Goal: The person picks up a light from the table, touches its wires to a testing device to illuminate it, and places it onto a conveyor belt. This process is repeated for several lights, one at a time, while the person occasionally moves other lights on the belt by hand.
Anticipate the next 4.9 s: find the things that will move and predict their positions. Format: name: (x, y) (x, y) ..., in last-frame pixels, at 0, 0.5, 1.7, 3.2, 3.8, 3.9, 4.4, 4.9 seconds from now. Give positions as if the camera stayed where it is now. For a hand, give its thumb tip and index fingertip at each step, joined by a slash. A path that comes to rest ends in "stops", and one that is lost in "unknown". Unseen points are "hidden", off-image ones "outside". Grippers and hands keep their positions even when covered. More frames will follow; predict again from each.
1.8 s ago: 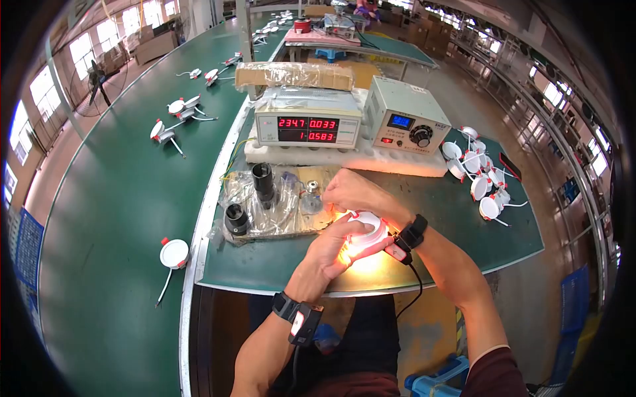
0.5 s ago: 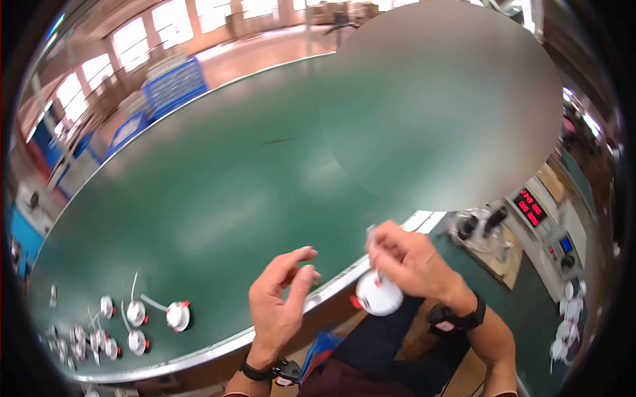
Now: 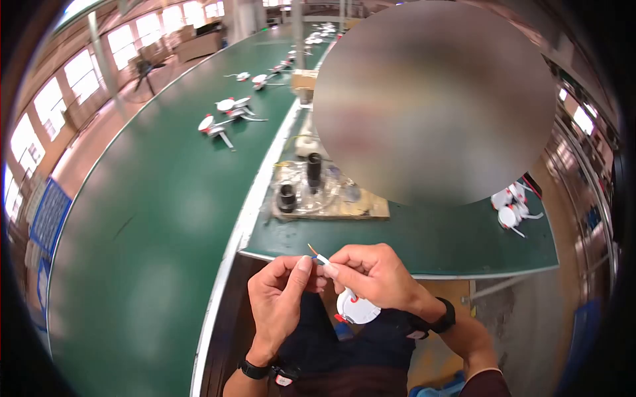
white round downlight with red clips: (358, 306) (390, 302) (387, 226) (389, 226) (386, 227) (355, 244) (140, 368) (123, 386)
left hand: (300, 259)/(310, 260) (334, 254)/(348, 254) (393, 221)/(397, 213) (395, 217)/(398, 211) (387, 224)/(392, 217) (354, 235)/(360, 230) (141, 370)/(134, 369) (194, 190)/(200, 172)
right hand: (329, 271)/(328, 279) (366, 271)/(361, 278) (365, 192)/(365, 197) (367, 193)/(367, 195) (361, 191)/(364, 196) (347, 194)/(354, 204) (309, 289)/(309, 285) (400, 286)/(398, 283)

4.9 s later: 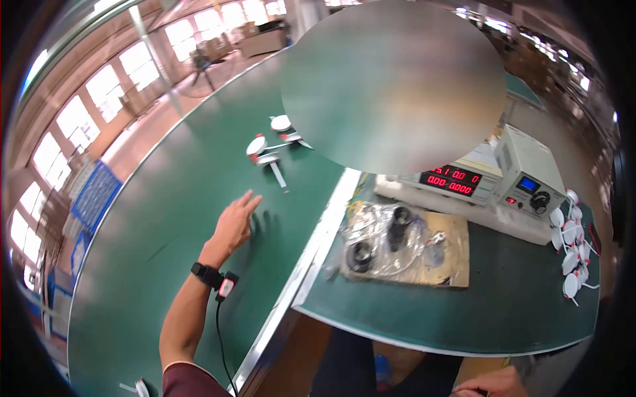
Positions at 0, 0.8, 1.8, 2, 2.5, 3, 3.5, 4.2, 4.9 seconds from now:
white round downlight with red clips: (256, 147) (188, 289) outside outside (459, 391) (477, 320) (477, 308) stops
left hand: (247, 221)/(256, 200) (219, 281)/(219, 276) (412, 363)/(411, 357) (400, 353)/(398, 363) (442, 379)/(457, 350) (476, 322)/(479, 305) (482, 305)/(483, 292) (481, 302)/(482, 288) (476, 303)/(482, 287)
right hand: (461, 395)/(459, 390) (346, 393)/(348, 385) (435, 396)/(423, 396) (429, 379)/(415, 384) (451, 316)/(441, 326) (454, 266)/(456, 277) (452, 258)/(456, 268) (454, 256)/(459, 266) (454, 255)/(458, 262)

